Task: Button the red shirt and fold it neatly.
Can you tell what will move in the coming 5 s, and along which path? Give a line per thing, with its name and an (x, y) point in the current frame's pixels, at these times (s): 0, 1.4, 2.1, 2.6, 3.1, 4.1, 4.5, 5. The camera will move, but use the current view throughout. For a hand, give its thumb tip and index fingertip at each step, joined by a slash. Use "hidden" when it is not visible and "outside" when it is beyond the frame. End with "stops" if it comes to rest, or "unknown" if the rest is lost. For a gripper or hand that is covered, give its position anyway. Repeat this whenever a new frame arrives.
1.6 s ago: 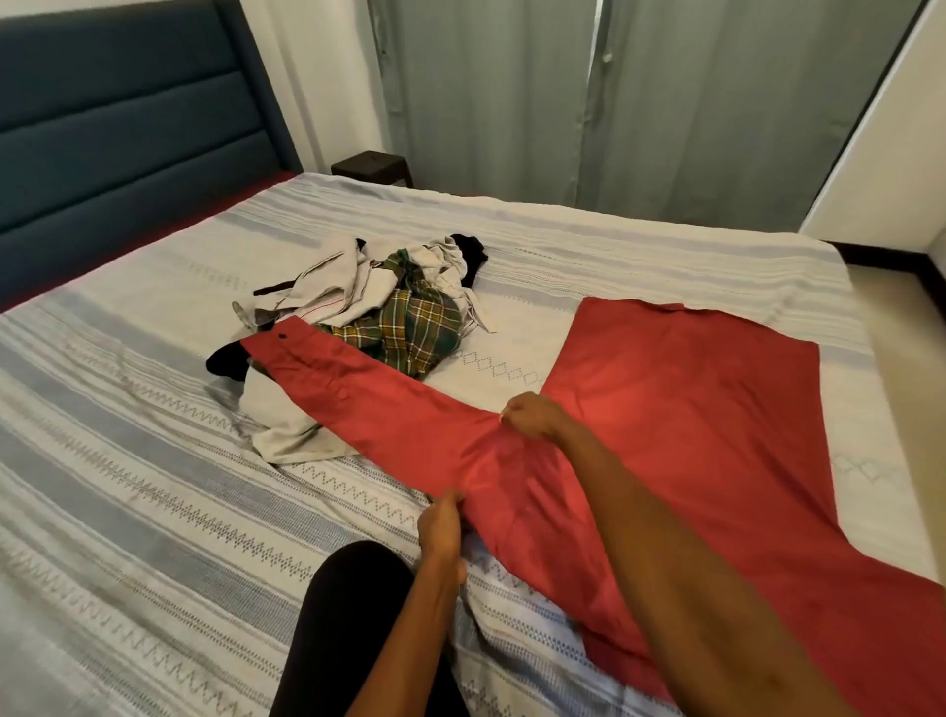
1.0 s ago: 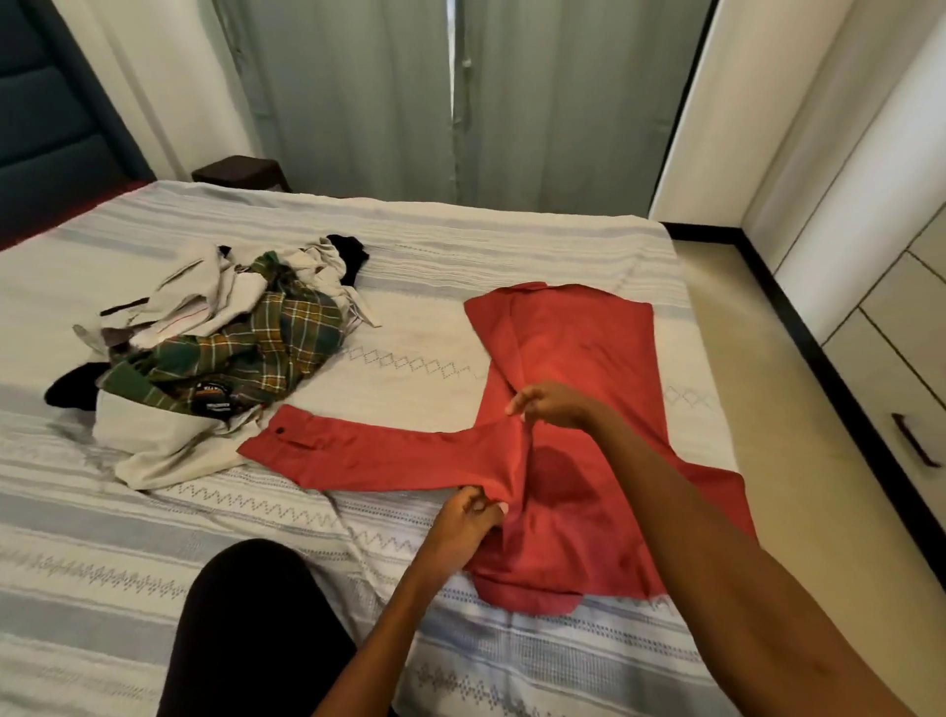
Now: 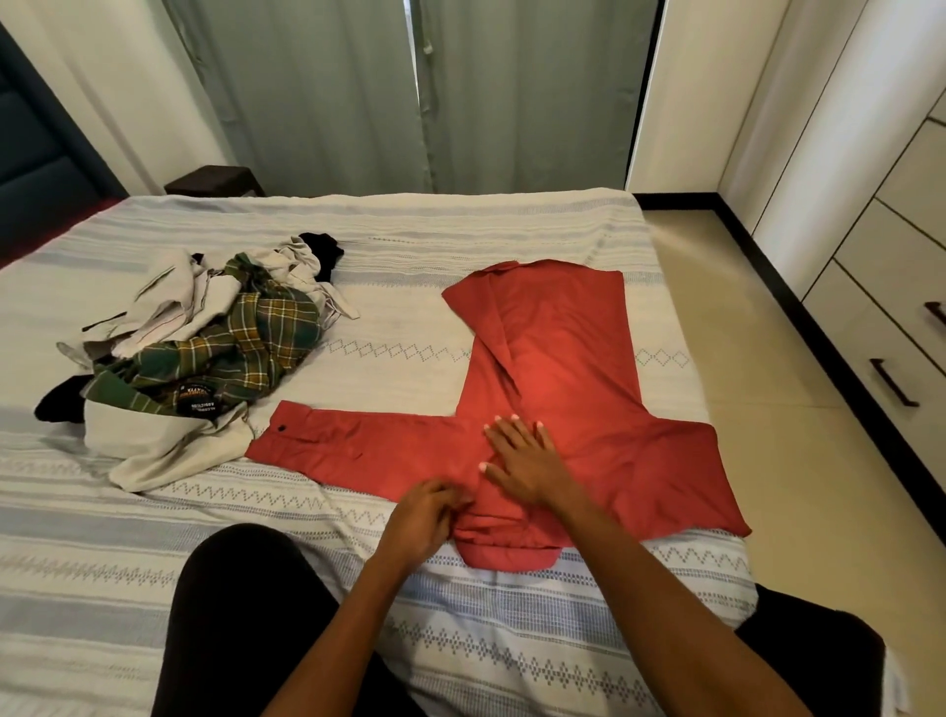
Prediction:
red button-up shirt: (550, 407) (549, 359) (542, 358) (539, 359) (546, 381) (537, 396) (523, 383) (502, 405)
left hand: (448, 507)/(469, 497) (468, 275)/(466, 289) (500, 267)/(503, 253) (499, 263)/(490, 254) (489, 335)/(485, 339) (273, 453)/(276, 460) (272, 419)/(272, 420) (400, 301)/(405, 298)
right hand: (483, 461)/(488, 425) (483, 320)/(492, 325) (537, 271)/(534, 279) (537, 270)/(545, 266) (517, 356)/(513, 351) (316, 422)/(310, 419) (304, 396)/(311, 399) (451, 290)/(446, 294)

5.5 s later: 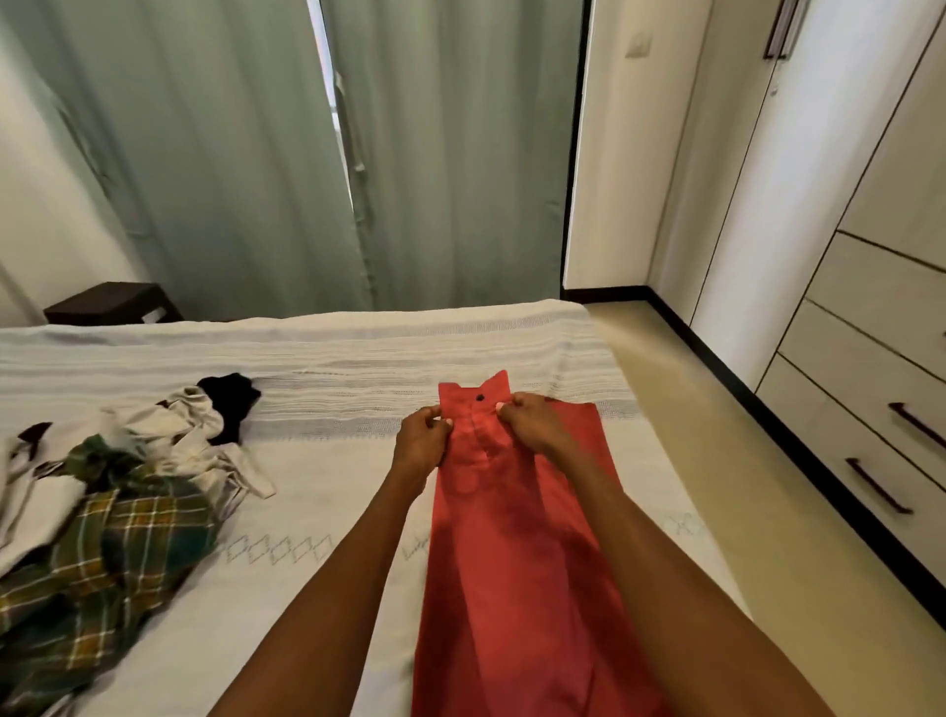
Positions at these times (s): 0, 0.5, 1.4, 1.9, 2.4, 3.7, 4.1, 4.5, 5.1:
red button-up shirt: (517, 591) (510, 534) (538, 641) (557, 681) (569, 672) (539, 711) (522, 700) (515, 698) (514, 664)
left hand: (447, 422)/(455, 410) (463, 426)/(453, 420) outside/(461, 670) outside (671, 682)/(680, 637) (551, 644)/(530, 648) (514, 692)/(496, 643) outside/(519, 685) (532, 582)/(531, 562)
right hand: (497, 405)/(497, 421) (503, 430)/(513, 420) (509, 697)/(514, 635) outside outside outside outside outside (591, 569)/(577, 565)

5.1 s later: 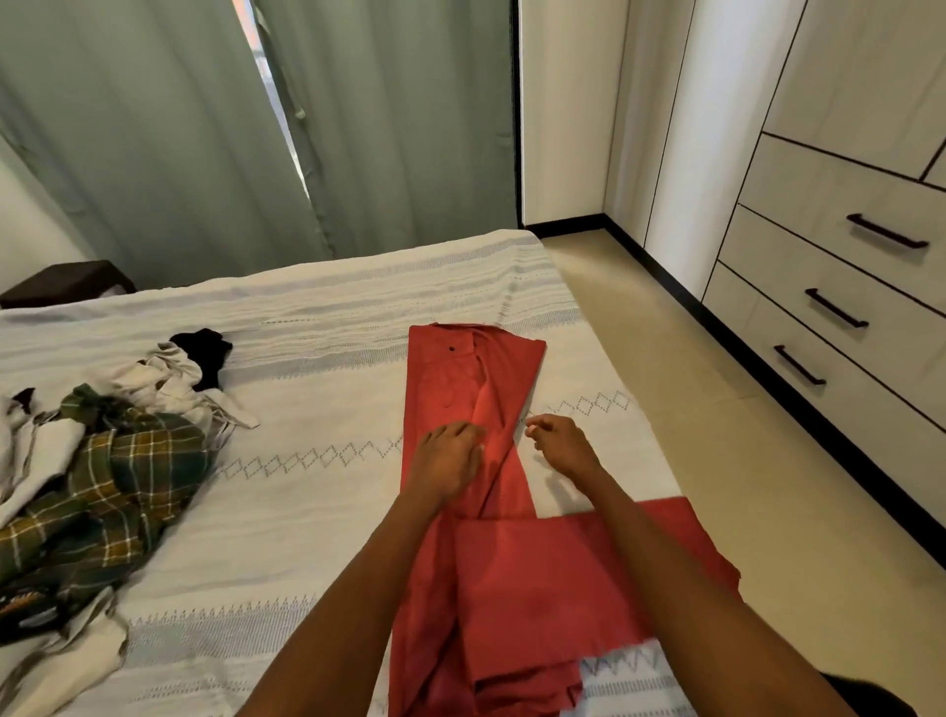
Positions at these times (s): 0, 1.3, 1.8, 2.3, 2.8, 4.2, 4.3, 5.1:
red button-up shirt: (473, 510) (466, 419) (469, 424) (471, 442) (481, 494) (482, 506) (484, 509) (477, 503)
left hand: (480, 444)/(482, 435) (459, 324)/(458, 332) (457, 326)/(441, 326) (467, 374)/(464, 375) (491, 508)/(477, 472) (473, 513)/(459, 488) (489, 517)/(478, 489) (637, 506)/(618, 499)
right hand: (531, 433)/(521, 434) (483, 328)/(494, 339) (488, 323)/(487, 323) (491, 366)/(502, 353) (528, 494)/(536, 480) (523, 573)/(521, 545) (556, 563)/(552, 542) (741, 581)/(715, 585)

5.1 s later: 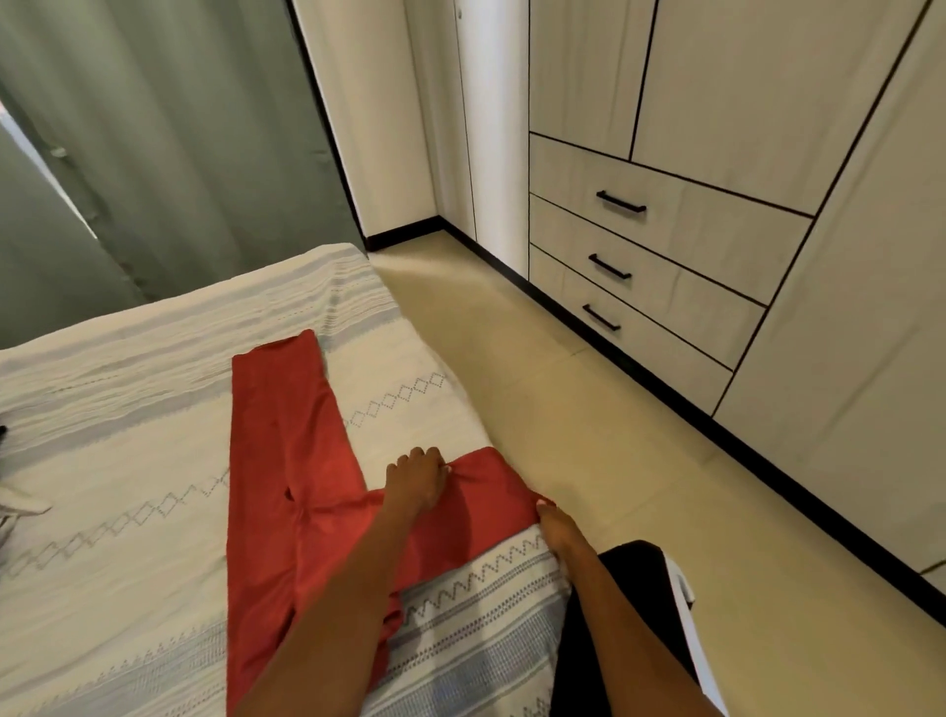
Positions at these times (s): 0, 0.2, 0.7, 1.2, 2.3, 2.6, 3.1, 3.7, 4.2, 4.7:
red button-up shirt: (303, 510) (307, 506) (310, 520) (277, 538) (289, 439) (301, 446) (300, 487) (288, 506) (288, 508) (286, 515)
left hand: (447, 467)/(436, 466) (440, 476)/(438, 483) (381, 407)/(401, 423) (208, 317)/(221, 318) (242, 352)/(248, 354) (257, 371)/(239, 377) (242, 453)/(240, 471) (263, 530)/(261, 559) (287, 532)/(282, 507) (274, 590)/(256, 549)
right hand: (540, 502)/(529, 512) (529, 496)/(520, 495) (454, 392)/(446, 359) (282, 330)/(269, 338) (285, 334)/(285, 328) (292, 355)/(296, 347) (317, 427)/(323, 414) (359, 527)/(340, 500) (348, 567)/(369, 566) (361, 598)/(361, 587)

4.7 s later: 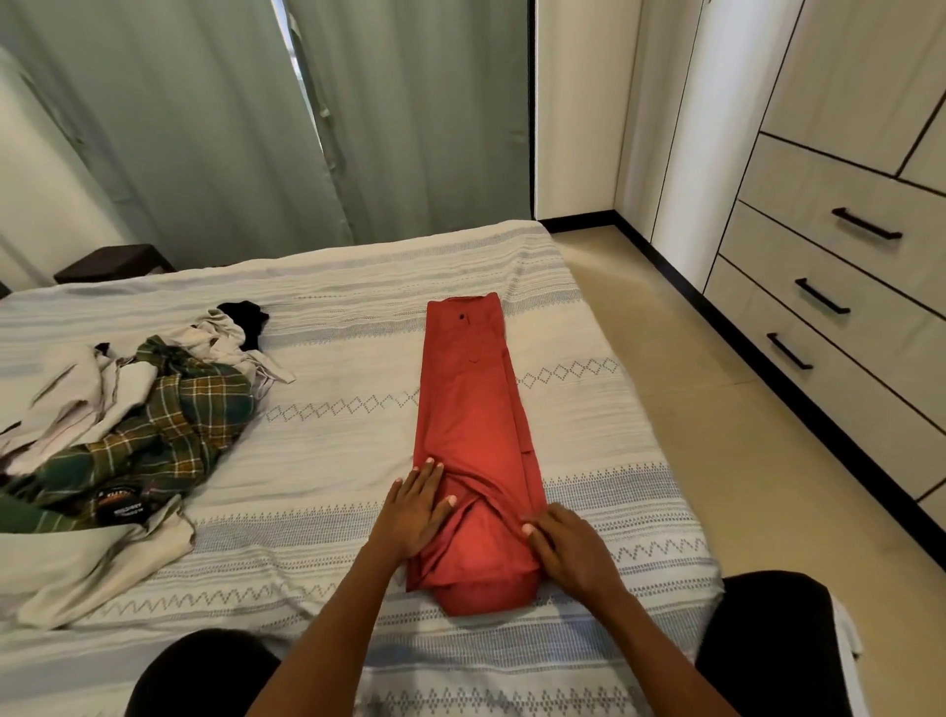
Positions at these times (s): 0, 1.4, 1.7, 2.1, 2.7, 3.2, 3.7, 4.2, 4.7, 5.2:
red button-up shirt: (476, 441) (490, 513) (486, 504) (474, 437) (476, 430) (469, 410) (473, 426) (464, 405) (482, 484) (477, 494)
left hand: (452, 498)/(439, 461) (437, 530)/(437, 562) (414, 507)/(425, 517) (398, 381)/(406, 387) (410, 369)/(400, 370) (462, 465)/(453, 433) (433, 511)/(427, 503) (384, 390)/(389, 397) (378, 330)/(385, 340) (397, 443)/(409, 449)
right hand: (527, 530)/(522, 523) (556, 525)/(548, 531) (542, 474)/(534, 473) (499, 353)/(489, 345) (495, 349)/(507, 345) (476, 480)/(485, 447) (533, 509)/(533, 478) (530, 368)/(517, 360) (527, 325)/(514, 320) (534, 442)/(522, 437)

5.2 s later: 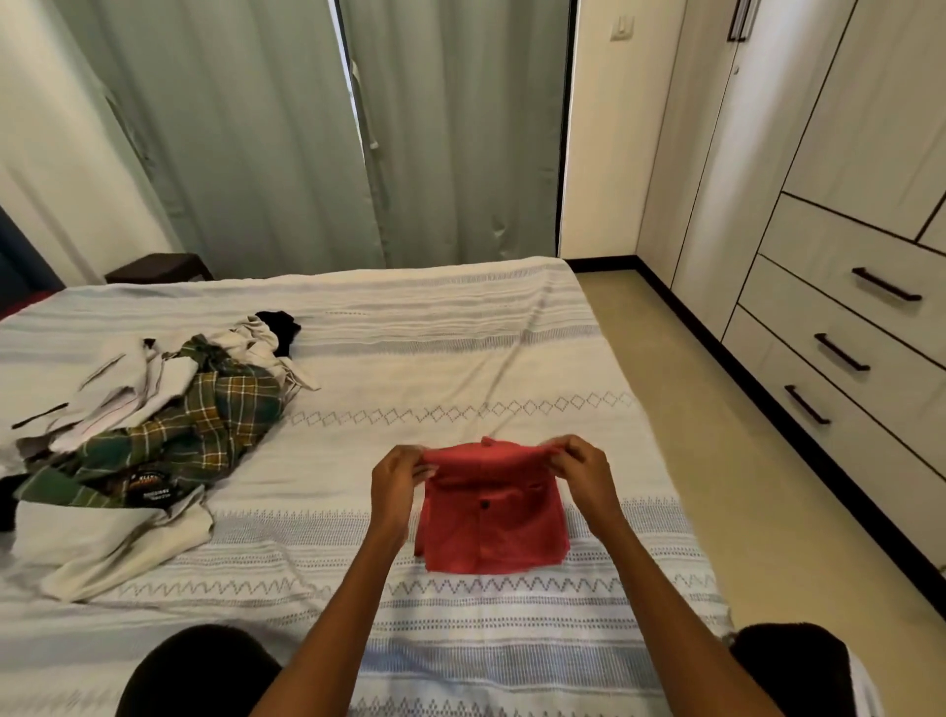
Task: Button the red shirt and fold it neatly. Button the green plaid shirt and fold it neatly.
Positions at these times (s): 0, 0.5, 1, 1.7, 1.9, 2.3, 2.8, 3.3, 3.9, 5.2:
red button-up shirt: (492, 507) (492, 519) (485, 525) (490, 553) (432, 527) (92, 617) outside outside outside hidden
green plaid shirt: (200, 421) (200, 421) (200, 421) (200, 421) (200, 421) (200, 421) (200, 421) (200, 421) (203, 419) (311, 423)
left hand: (419, 451)/(431, 458) (455, 498)/(467, 479) (467, 503)/(451, 472) (462, 512)/(449, 498) (388, 502)/(380, 489) outside outside outside (11, 591)/(9, 565) (311, 308)/(301, 275)
right hand: (551, 461)/(539, 456) (527, 485)/(521, 476) (491, 505)/(502, 478) (494, 509)/(501, 498) (430, 482)/(435, 464) (89, 558)/(88, 549) outside (29, 633)/(26, 607) (142, 510)/(129, 482) (355, 242)/(347, 253)

